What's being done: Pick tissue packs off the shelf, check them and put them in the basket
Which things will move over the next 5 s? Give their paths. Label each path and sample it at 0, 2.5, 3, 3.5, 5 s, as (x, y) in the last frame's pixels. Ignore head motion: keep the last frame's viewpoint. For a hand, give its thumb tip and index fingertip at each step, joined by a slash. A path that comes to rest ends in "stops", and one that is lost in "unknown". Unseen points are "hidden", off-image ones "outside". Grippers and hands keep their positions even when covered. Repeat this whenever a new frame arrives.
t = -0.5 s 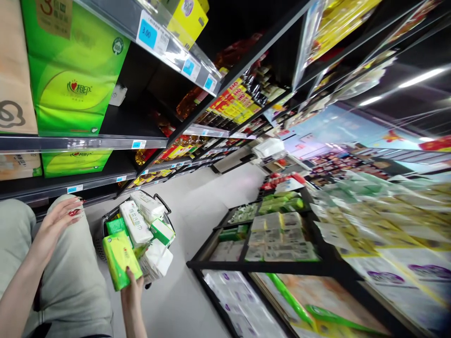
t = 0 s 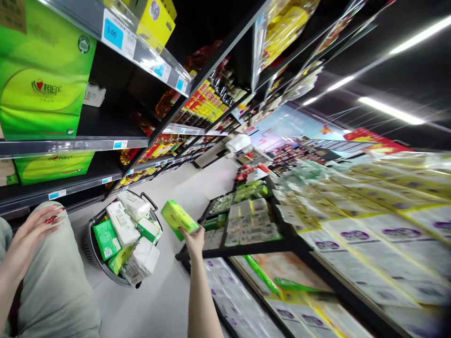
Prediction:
yellow smiley tissue pack: (155, 24) (136, 18) (148, 17) (122, 195) (94, 252)
right hand: (179, 225)/(192, 223) outside outside (163, 181)/(141, 168) (118, 281)/(117, 221)

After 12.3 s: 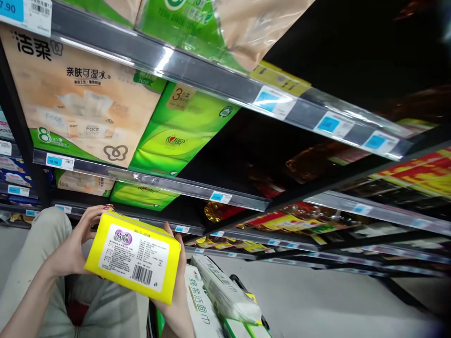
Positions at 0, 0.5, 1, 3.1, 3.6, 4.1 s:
yellow smiley tissue pack: (134, 256) (135, 256) (134, 256) (129, 248) (129, 269) (127, 270)
left hand: (108, 274)/(106, 211) (109, 269)/(108, 212) (108, 269)/(107, 212) (106, 236)/(108, 213) (96, 285)/(104, 213) (97, 285)/(101, 214)

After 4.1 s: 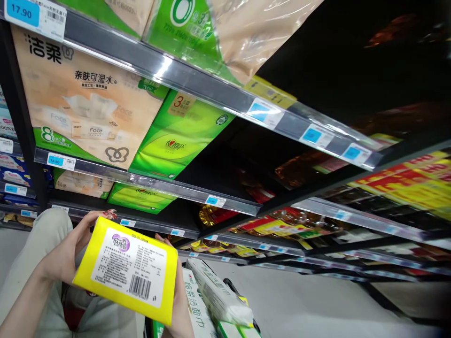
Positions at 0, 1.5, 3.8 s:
yellow smiley tissue pack: (128, 269) (138, 251) (133, 244)
left hand: (97, 284)/(103, 214) (115, 265)/(107, 208) unknown
right hand: (140, 304)/(158, 238) (162, 262)/(140, 236) (143, 286)/(156, 268)

